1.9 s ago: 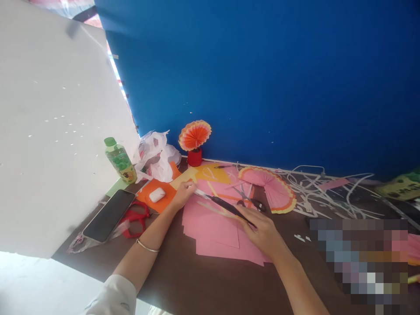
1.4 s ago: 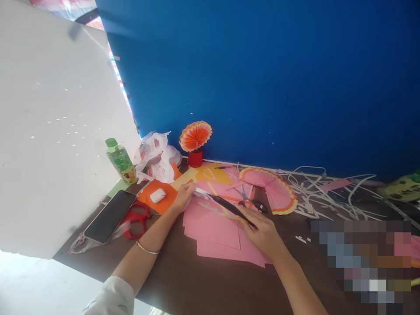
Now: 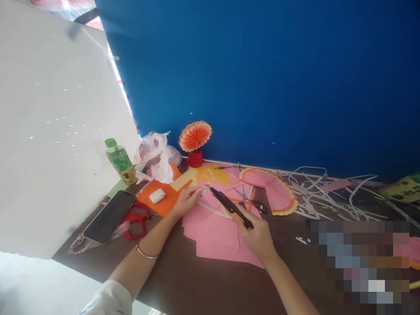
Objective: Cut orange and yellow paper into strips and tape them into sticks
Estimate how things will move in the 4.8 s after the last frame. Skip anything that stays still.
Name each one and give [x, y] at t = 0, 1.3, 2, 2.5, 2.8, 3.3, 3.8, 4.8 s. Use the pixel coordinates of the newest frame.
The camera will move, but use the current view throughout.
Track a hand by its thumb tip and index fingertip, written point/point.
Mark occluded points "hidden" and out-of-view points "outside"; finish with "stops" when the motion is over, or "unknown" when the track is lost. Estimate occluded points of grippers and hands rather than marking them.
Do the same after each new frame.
black utility knife: [231, 207] [232, 207] [275, 198] [279, 210] stops
roll of white double-sided tape: [201, 187] [202, 188] [204, 186] [220, 203] [221, 204] [220, 206] stops
left hand: [201, 189]/[199, 199] [201, 188]/[200, 198] [197, 186]/[202, 195] [221, 210]/[222, 216] [223, 213]/[223, 220] [223, 214]/[224, 219] [225, 213]/[229, 217] [224, 212]/[230, 210]
right hand: [235, 215]/[233, 204] [236, 215]/[233, 205] [271, 211]/[276, 195] [234, 215]/[227, 210] [234, 216]/[227, 210] [233, 216]/[227, 216] [236, 213]/[232, 211] [239, 209]/[238, 207]

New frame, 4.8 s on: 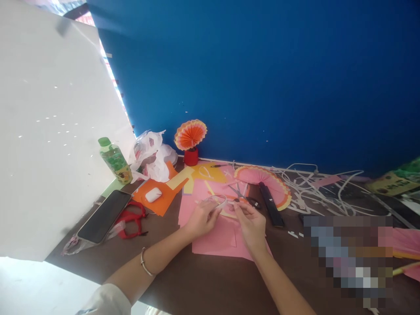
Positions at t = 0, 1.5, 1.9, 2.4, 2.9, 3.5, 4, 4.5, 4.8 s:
roll of white double-sided tape: [215, 205] [216, 200] [198, 187] [189, 186] stops
pale yellow paper strip: [224, 214] [224, 214] [224, 214] [224, 214] [221, 206] [210, 191] [211, 192] stops
left hand: [219, 209]/[225, 207] [222, 211]/[226, 212] [209, 195]/[210, 204] [196, 198]/[203, 188] [222, 205]/[227, 209] [219, 204]/[222, 206] [219, 204]/[222, 207] [217, 203]/[221, 201] [218, 204]/[221, 202]
right hand: [234, 206]/[233, 204] [228, 206]/[230, 211] [228, 208]/[229, 213] [233, 214]/[236, 199] [225, 208]/[230, 205] [224, 210]/[223, 213] [220, 211]/[226, 211] [220, 212]/[220, 213] [220, 212]/[220, 214]

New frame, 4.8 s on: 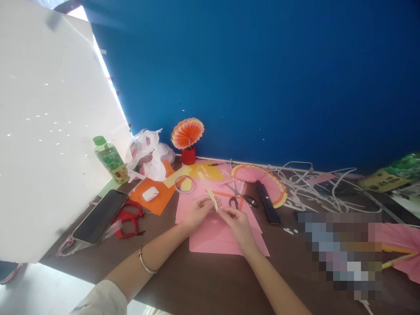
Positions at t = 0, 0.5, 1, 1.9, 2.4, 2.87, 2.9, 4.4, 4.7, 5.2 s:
roll of white double-sided tape: [185, 184] [185, 184] [185, 184] [185, 184] [185, 184] [185, 185] [185, 184] [213, 200] [209, 203] [209, 204]
pale yellow paper strip: [210, 192] [208, 188] [208, 190] [208, 193] [206, 194] hidden hidden [251, 190] stops
left hand: [215, 202]/[218, 201] [218, 205]/[219, 200] [217, 202]/[218, 200] [208, 195]/[211, 195] [192, 182]/[201, 185] [186, 194]/[190, 189] [187, 193]/[191, 189] [219, 214]/[217, 214] [219, 218]/[217, 215] [218, 217]/[220, 215]
right hand: [217, 210]/[217, 212] [217, 209]/[217, 213] [218, 207]/[219, 213] [219, 208]/[221, 218] [224, 208]/[225, 218] unknown

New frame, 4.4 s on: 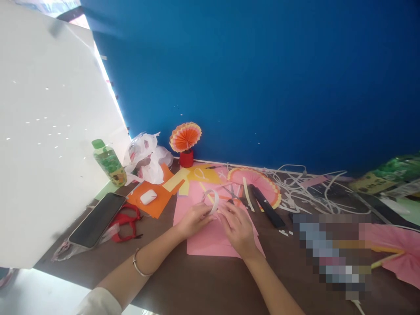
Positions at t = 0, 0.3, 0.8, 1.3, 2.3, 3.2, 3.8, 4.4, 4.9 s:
roll of white double-sided tape: [210, 202] [206, 205] [206, 207] [195, 196] [184, 201] [185, 199] [183, 192] [199, 202] [199, 197]
left hand: [215, 216]/[214, 217] [216, 220]/[214, 218] [215, 219]/[217, 218] [201, 208]/[207, 193] [194, 199]/[198, 187] [197, 196]/[205, 190] [194, 191]/[199, 193] [212, 207]/[215, 209] [212, 204]/[215, 209]
right hand: [223, 215]/[219, 206] [223, 217]/[215, 210] [222, 218]/[216, 212] [231, 214]/[226, 208] [246, 205]/[243, 203] [246, 203]/[243, 202] [242, 205]/[239, 204] [217, 215]/[217, 217] [219, 212]/[217, 216]

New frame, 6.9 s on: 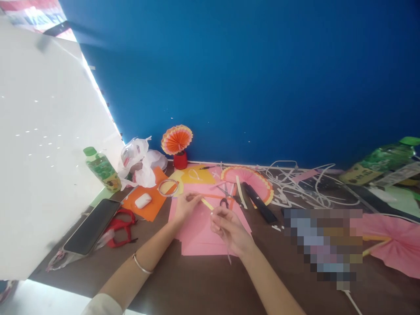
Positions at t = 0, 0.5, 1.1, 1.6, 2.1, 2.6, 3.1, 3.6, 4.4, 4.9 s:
pale yellow paper strip: [207, 204] [206, 233] [203, 231] [208, 232] [210, 227] [205, 217] [201, 207] stops
left hand: [202, 195]/[199, 196] [207, 206]/[205, 203] [208, 208]/[207, 205] [208, 208]/[206, 205] [205, 205]/[202, 204] [205, 204]/[201, 202] [207, 204]/[211, 212] [203, 201]/[207, 207] stops
right hand: [215, 216]/[217, 216] [211, 207]/[214, 208] [209, 208]/[214, 208] [209, 209]/[214, 209] stops

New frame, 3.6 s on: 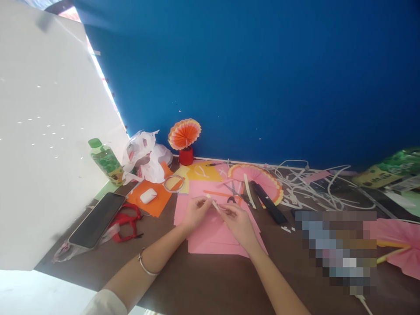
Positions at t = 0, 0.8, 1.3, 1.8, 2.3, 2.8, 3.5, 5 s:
pale yellow paper strip: [217, 207] [217, 206] [216, 204] [216, 206] [212, 201] [214, 202] [214, 205] [207, 197]
left hand: [212, 199]/[216, 205] [213, 198]/[216, 204] [211, 197]/[215, 203] [212, 198]/[212, 194] [209, 195]/[212, 197] [207, 192]/[209, 196] [207, 191]/[209, 194] [210, 196]/[211, 195]

